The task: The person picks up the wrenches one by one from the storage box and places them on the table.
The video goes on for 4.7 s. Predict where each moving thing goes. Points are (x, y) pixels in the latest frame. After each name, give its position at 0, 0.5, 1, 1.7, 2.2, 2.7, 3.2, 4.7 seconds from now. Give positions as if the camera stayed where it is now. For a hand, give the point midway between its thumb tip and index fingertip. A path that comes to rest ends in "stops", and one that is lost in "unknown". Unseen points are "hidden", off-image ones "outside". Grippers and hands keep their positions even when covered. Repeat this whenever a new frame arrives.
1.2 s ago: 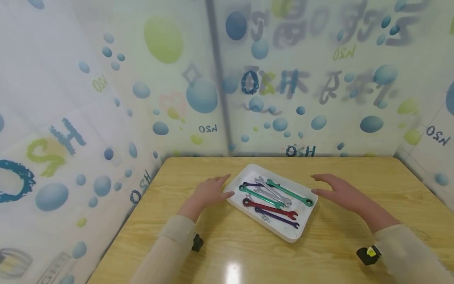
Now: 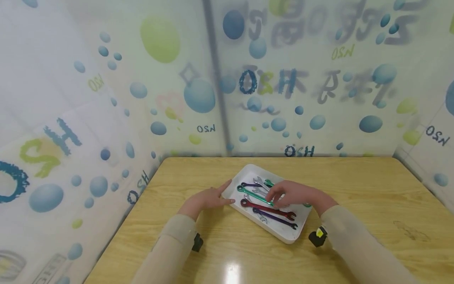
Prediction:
red combination wrench: (268, 209) (268, 209) (268, 209) (268, 211) (268, 211) (270, 201) (277, 193) (325, 195)
right hand: (266, 205) (260, 207) (257, 208) (253, 210) (257, 210) (259, 199) (267, 188) (316, 188)

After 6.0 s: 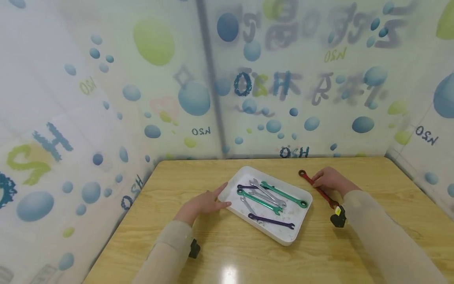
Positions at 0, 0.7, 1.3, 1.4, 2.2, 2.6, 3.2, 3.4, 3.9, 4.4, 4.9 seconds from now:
right hand: (310, 186) (311, 180) (301, 179) (297, 178) (269, 191) (266, 195) (268, 200) (268, 200) (269, 202) (270, 203) (273, 205)

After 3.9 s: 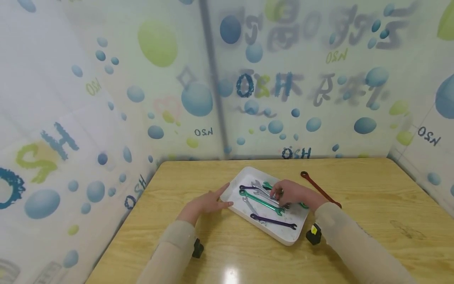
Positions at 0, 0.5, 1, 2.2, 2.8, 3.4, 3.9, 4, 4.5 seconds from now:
silver open-end wrench: (270, 198) (271, 198) (273, 200) (285, 204) (287, 195) (306, 189) (325, 190) (328, 190) (334, 191)
right hand: (271, 202) (272, 204) (275, 205) (280, 206) (284, 196) (304, 191) (321, 191) (324, 191) (330, 191)

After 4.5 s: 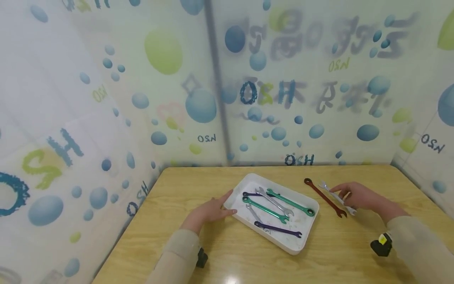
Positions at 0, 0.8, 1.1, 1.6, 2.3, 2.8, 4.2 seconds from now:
right hand: (334, 198) (332, 194) (333, 193) (330, 194) (327, 193) (317, 197) (274, 222)

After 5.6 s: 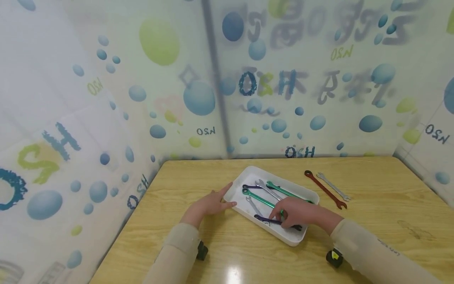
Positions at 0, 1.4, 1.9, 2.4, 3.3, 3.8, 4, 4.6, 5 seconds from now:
long purple combination wrench: (278, 222) (280, 210) (293, 202) (315, 196) (340, 189) (345, 188) stops
right hand: (272, 224) (272, 210) (287, 202) (307, 196) (334, 187) (339, 186) stops

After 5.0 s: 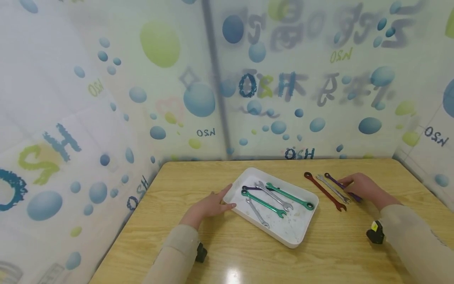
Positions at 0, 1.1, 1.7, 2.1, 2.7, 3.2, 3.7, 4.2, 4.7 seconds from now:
right hand: (339, 187) (338, 185) (320, 184) (306, 185) (281, 188) (264, 189) (253, 191) (251, 198) (251, 201)

